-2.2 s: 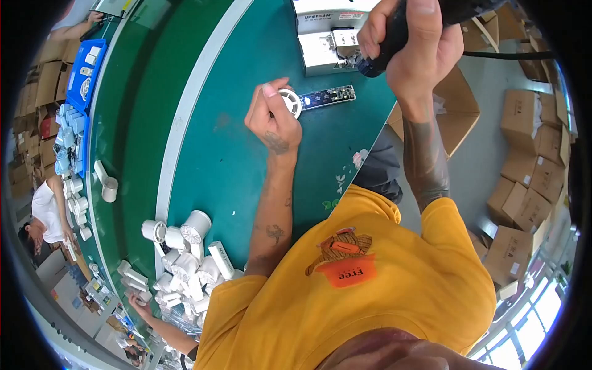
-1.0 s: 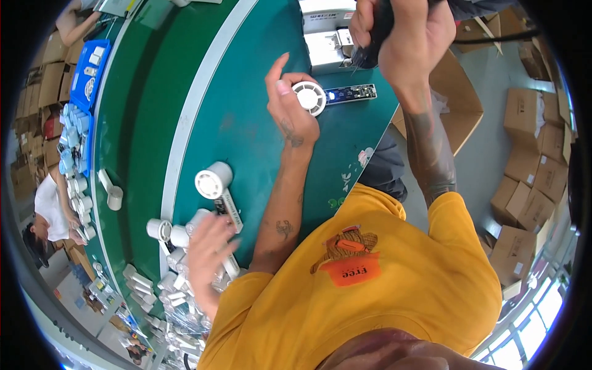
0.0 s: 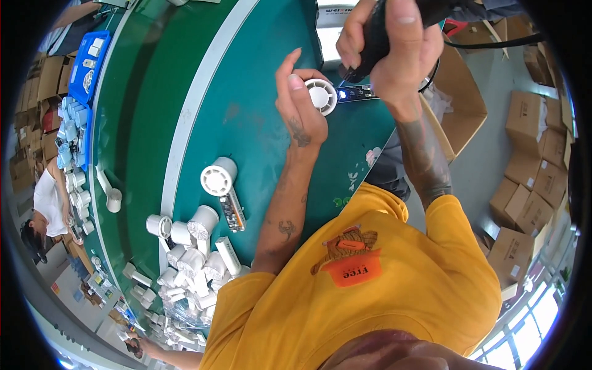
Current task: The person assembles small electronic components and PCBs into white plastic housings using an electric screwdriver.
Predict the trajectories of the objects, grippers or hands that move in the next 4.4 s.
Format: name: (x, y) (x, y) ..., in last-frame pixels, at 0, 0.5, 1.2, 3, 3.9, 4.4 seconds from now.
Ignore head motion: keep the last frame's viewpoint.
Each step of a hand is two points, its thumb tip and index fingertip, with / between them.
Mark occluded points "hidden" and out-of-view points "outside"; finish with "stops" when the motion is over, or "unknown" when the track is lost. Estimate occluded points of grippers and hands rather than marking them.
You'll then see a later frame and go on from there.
black electric screwdriver: (384, 32) (384, 32) (384, 32) (383, 36) (423, 29) (397, 38)
white fan housing with circuit board: (339, 95) (349, 90) (343, 93) (340, 95) (344, 98) (344, 101)

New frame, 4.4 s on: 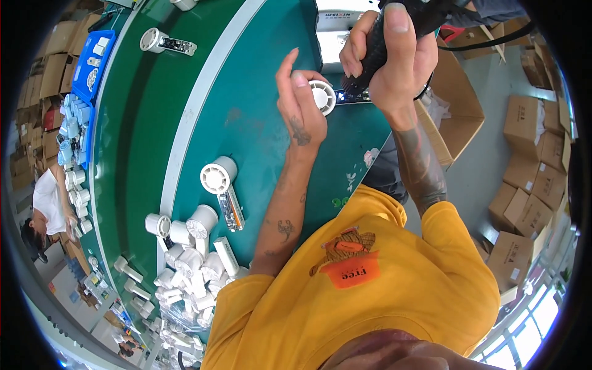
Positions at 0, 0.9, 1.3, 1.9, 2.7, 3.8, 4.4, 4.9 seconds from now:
black electric screwdriver: (388, 39) (442, 104) (437, 108) (489, 110) (446, 47) (453, 97) (420, 18) (432, 29)
white fan housing with circuit board: (339, 97) (139, 150) (93, 160) (118, 162) stops
white fan housing with circuit board: (165, 42) (165, 42) (165, 42) (257, 75) (326, 100) (312, 94) stops
left hand: (298, 76)/(295, 53) (145, 151)/(126, 148) (129, 92)/(118, 84) (242, 91)/(222, 71) (258, 81)/(296, 78) (257, 82)/(293, 74) (253, 85)/(284, 74) (254, 85)/(284, 74)
right hand: (394, 12)/(369, 6) (487, 103)/(449, 63) (474, 102)/(440, 71) (526, 125)/(482, 73) (454, 37)/(420, 12) (466, 113)/(440, 48) outside (431, 13)/(402, 17)

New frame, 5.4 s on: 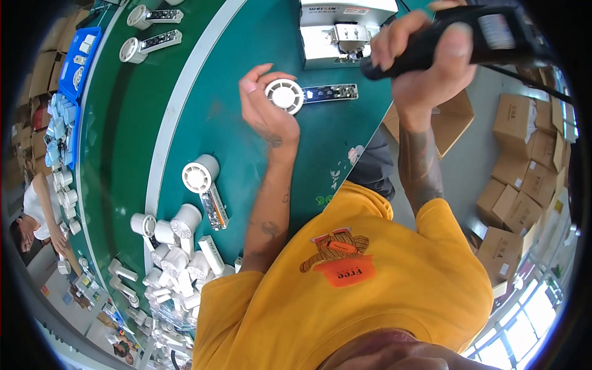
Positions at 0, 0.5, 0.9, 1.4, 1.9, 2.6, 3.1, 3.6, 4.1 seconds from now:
black electric screwdriver: (444, 42) (389, 30) (370, 37) (355, 41) (419, 26) (380, 42) (418, 63) (439, 93) (419, 102)
white fan housing with circuit board: (308, 95) (332, 94) (327, 93) (322, 92) (319, 96) (325, 98) (316, 100) (131, 142) (69, 163)
white fan housing with circuit board: (147, 46) (147, 46) (147, 46) (147, 46) (147, 46) (147, 46) (147, 46) (147, 46) (124, 95)
left hand: (252, 80)/(277, 66) (273, 76)/(289, 61) (273, 76)/(288, 62) (275, 76)/(287, 59) (281, 75)/(286, 57) (280, 75)/(281, 55) (307, 100)/(307, 73) (152, 144)/(135, 153) (127, 105)/(122, 87)
right hand: (470, 39)/(421, 9) outside outside outside/(344, 16) (477, 29)/outside outside/(353, 41) (381, 76)/(372, 42) (477, 91)/(446, 61) (443, 92)/(415, 70)

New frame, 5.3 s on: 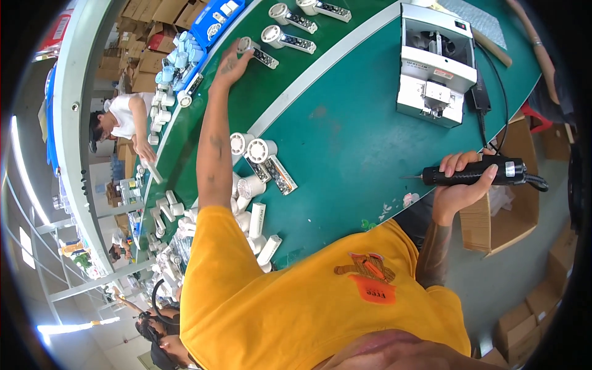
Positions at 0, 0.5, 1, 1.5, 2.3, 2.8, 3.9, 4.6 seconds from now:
black electric screwdriver: (474, 172) (475, 176) (472, 170) (473, 167) (471, 183) (461, 71) (476, 124) (468, 84)
white fan housing with circuit board: (256, 53) (275, 88) (279, 134) stops
white fan housing with circuit board: (286, 40) (286, 40) (278, 45) (296, 118) (289, 122) stops
white fan housing with circuit board: (290, 18) (290, 18) (290, 18) (290, 18) (353, 99) (394, 130) (380, 125) (387, 123)
left hand: (251, 53)/(239, 45) (262, 73)/(257, 80) (279, 38)/(260, 37) (292, 112)/(278, 89) (328, 109)/(327, 84) (398, 144)/(404, 127) stops
right hand: (495, 168)/(481, 146) (493, 175)/(482, 152) (491, 167)/(479, 145) (492, 161)/(478, 141) (479, 202)/(465, 156) (447, 29)/(458, 22) (467, 115)/(469, 92) (475, 41)/(464, 60)

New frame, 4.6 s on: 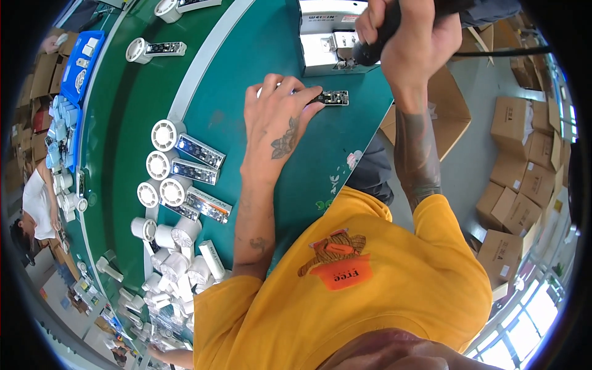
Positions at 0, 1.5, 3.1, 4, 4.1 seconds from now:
black electric screwdriver: (402, 20) (397, 27) (391, 36) (458, 117) (459, 111)
white fan housing with circuit board: (316, 96) (321, 95) (321, 99) (266, 121) (242, 120)
left hand: (319, 107)/(318, 90) (317, 113)/(314, 78) (303, 120)/(300, 80) (253, 144)/(253, 106) (231, 150)/(224, 111)
right hand: outside outside outside/(362, 13) (482, 129)/(450, 79) (492, 123)/(463, 75)

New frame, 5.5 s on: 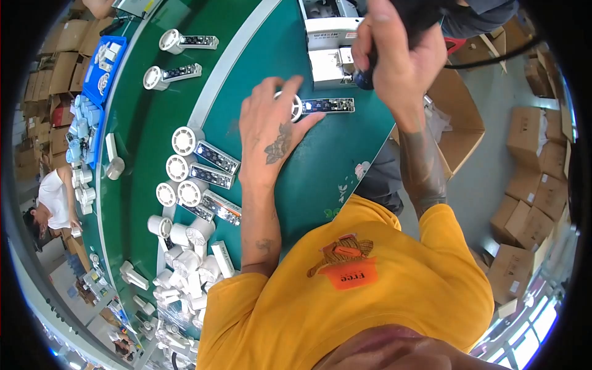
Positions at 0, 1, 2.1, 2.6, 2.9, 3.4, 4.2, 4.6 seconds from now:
black electric screwdriver: (393, 32) (422, 77) (387, 46) (428, 67) (383, 33) (350, 45) (385, 31) (369, 46)
white fan housing with circuit board: (313, 105) (324, 106) (324, 106) (325, 109) (335, 111) (326, 111) (332, 111) (326, 111)
left hand: (312, 115)/(293, 87) (324, 109)/(322, 100) (325, 108)/(323, 100) (326, 119)/(328, 103) (336, 125)/(335, 98) (315, 129)/(304, 95) stops
right hand: (367, 5)/(371, 4) (403, 75)/(399, 56) (377, 7)/(381, 6) (409, 56)/(401, 37) outside (328, 10)/(336, 19) outside (332, 14)/(345, 19)

